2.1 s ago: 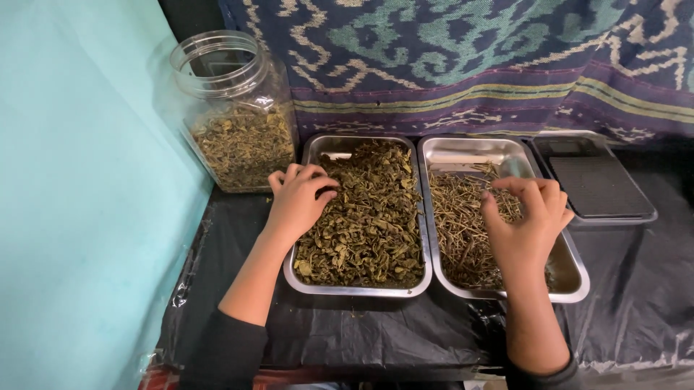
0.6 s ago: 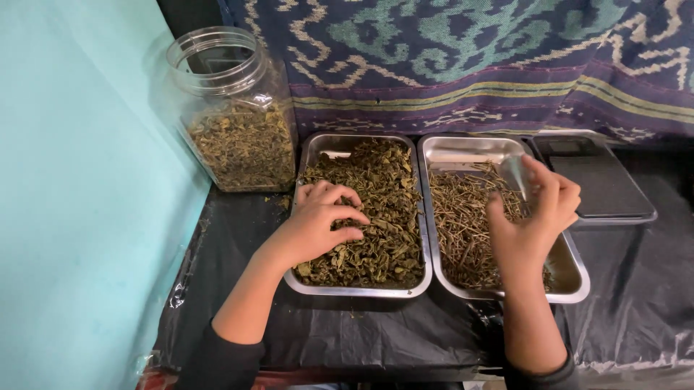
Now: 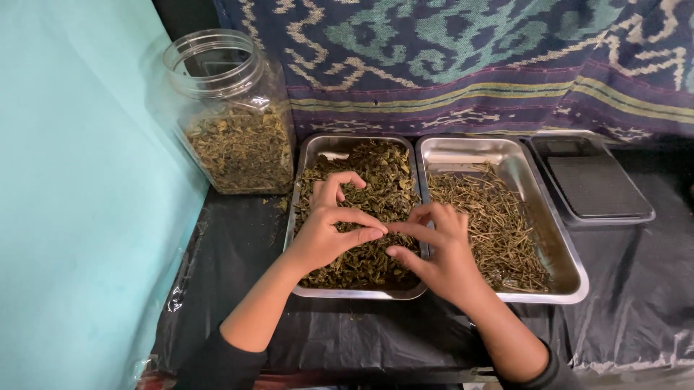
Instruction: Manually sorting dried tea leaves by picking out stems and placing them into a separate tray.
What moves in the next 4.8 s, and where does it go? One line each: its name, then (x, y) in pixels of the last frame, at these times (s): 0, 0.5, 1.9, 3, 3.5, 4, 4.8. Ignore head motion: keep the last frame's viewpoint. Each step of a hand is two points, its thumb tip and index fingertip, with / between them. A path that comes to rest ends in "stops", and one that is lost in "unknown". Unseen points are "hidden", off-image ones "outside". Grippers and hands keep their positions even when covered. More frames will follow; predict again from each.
small dried tea stem: (386, 230) (467, 197) hidden hidden hidden hidden hidden
left hand: (385, 233)/(381, 230) (339, 228)/(349, 226) (351, 216)/(353, 211) (387, 239)/(374, 239) (359, 243)/(356, 242) (346, 201)/(355, 198) (350, 246)/(348, 243)
right hand: (388, 251)/(390, 231) (469, 198)/(486, 202) (453, 200)/(458, 200) (394, 237)/(394, 230) (409, 220)/(409, 205) (415, 218)/(411, 207) (416, 220)/(412, 211)

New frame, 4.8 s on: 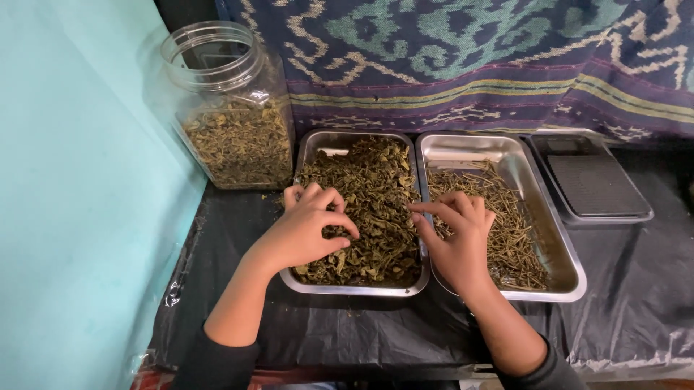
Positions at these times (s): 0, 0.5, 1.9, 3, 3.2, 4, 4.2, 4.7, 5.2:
small dried tea stem: hidden hidden hidden (354, 200) (355, 199) (478, 186) hidden hidden hidden
left hand: (349, 243)/(347, 240) (357, 224)/(348, 225) (323, 177)/(329, 173) (352, 197)/(345, 197) (353, 196)/(345, 201) (351, 199)/(353, 187) (337, 201)/(351, 197) (345, 218)/(338, 217) (346, 205)/(342, 209)
right hand: (415, 217)/(412, 208) (415, 217)/(413, 210) (458, 196)/(465, 202) (463, 200)/(476, 176) (441, 204)/(452, 182) (475, 188)/(490, 183) (490, 185)/(524, 161) (461, 195)/(489, 169) (448, 202)/(470, 174)

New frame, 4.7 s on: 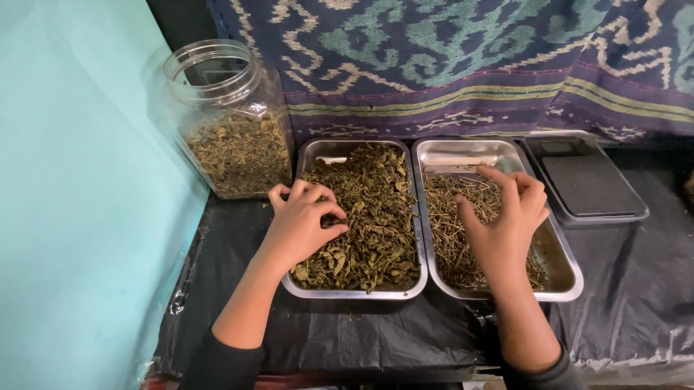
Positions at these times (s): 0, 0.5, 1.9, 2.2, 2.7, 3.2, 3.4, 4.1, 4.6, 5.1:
small dried tea stem: hidden (349, 211) (386, 235) (390, 238) hidden hidden hidden hidden hidden hidden
left hand: (345, 224)/(338, 223) (345, 211)/(341, 215) (387, 233)/(381, 237) (386, 232)/(383, 235) (355, 217)/(354, 211) (348, 208)/(349, 208) (356, 208)/(360, 210) (348, 206)/(352, 204) (360, 210)/(354, 211) (353, 206)/(360, 205)
right hand: (457, 199)/(483, 173) (445, 205)/(465, 178) (379, 244)/(391, 230) (390, 240)/(396, 239) (466, 200)/(470, 179) (443, 208)/(446, 191) (424, 217)/(425, 199) (462, 208)/(456, 182) (438, 212)/(434, 194) (447, 209)/(453, 206)

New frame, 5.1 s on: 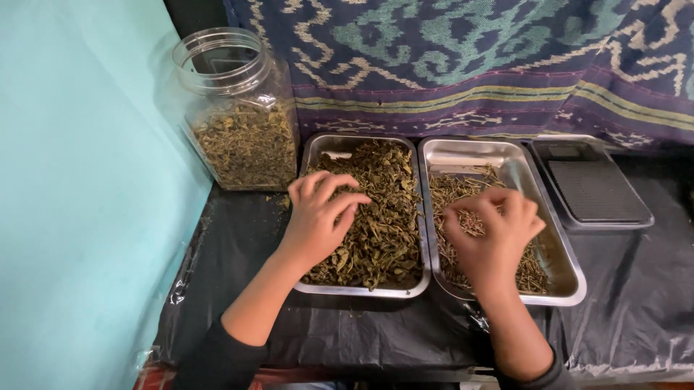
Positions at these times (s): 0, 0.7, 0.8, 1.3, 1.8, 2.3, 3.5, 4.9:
left hand: (357, 203)/(364, 203) (348, 199)/(349, 200) (341, 204)/(349, 206) (350, 215)/(355, 213) (349, 253)/(355, 264) (351, 238)/(360, 231) (334, 218)/(350, 208) (351, 216)/(345, 217)
right hand: (453, 209)/(458, 207) (464, 207)/(475, 193) (463, 206)/(474, 194) (457, 209)/(466, 192) (454, 208)/(462, 193) (454, 208)/(458, 194) (450, 208)/(455, 196) (446, 212)/(451, 199)

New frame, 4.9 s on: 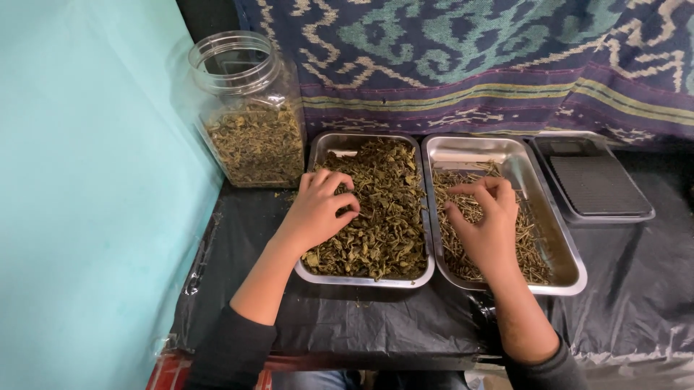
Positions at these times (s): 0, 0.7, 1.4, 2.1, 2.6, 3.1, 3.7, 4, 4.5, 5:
thin pale tea stem: hidden hidden (380, 220) (406, 217) hidden hidden hidden hidden hidden hidden
small dried tea stem: hidden hidden hidden hidden hidden (357, 199) (417, 214) hidden hidden hidden
left hand: (357, 211)/(351, 212) (380, 219)/(374, 215) (380, 221)/(374, 222) (351, 186)/(356, 194) (334, 195)/(337, 194) (353, 195)/(349, 199) (376, 200)/(374, 194) (353, 206)/(343, 208) (353, 210)/(344, 210) (348, 198)/(344, 205)
right hand: (449, 206)/(453, 193) (419, 219)/(426, 219) (412, 220)/(408, 205) (414, 218)/(416, 215) (517, 193)/(513, 169) (488, 189)/(495, 174) (420, 217)/(423, 215) (485, 204)/(488, 173) (473, 204)/(475, 180) (459, 206)/(462, 183)

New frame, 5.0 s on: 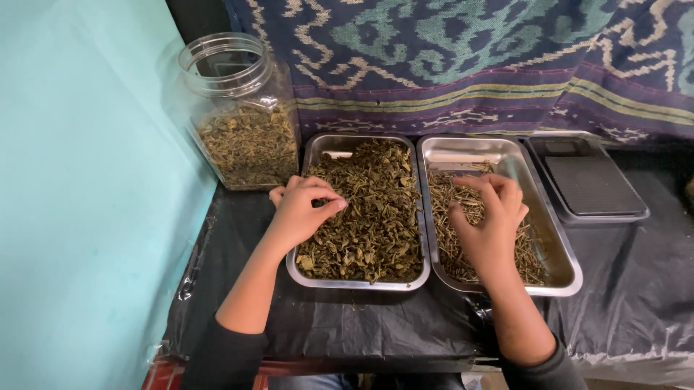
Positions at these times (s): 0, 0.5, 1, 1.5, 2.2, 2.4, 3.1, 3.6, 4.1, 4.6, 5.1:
small dried tea stem: (346, 204) (386, 236) (457, 190) hidden hidden hidden hidden hidden hidden hidden hidden
small dried tea stem: hidden hidden hidden hidden hidden (381, 223) (413, 218) hidden hidden hidden hidden
left hand: (343, 200)/(339, 207) (388, 240)/(381, 241) (368, 207)/(371, 198) (350, 209)/(351, 209) (379, 230)/(373, 230) (375, 221)/(370, 222) (379, 222)/(375, 224) (383, 256)/(384, 238) (353, 195)/(353, 192) (356, 207)/(367, 204) (356, 208)/(368, 207)
right hand: (454, 207)/(456, 184) (384, 246)/(384, 227) (459, 191)/(462, 188) (488, 191)/(490, 166) (478, 192)/(476, 175) (473, 193)/(471, 178) (416, 220)/(417, 216) (490, 184)/(492, 189) (482, 186)/(486, 188) (478, 187)/(482, 191) (477, 187)/(481, 190)

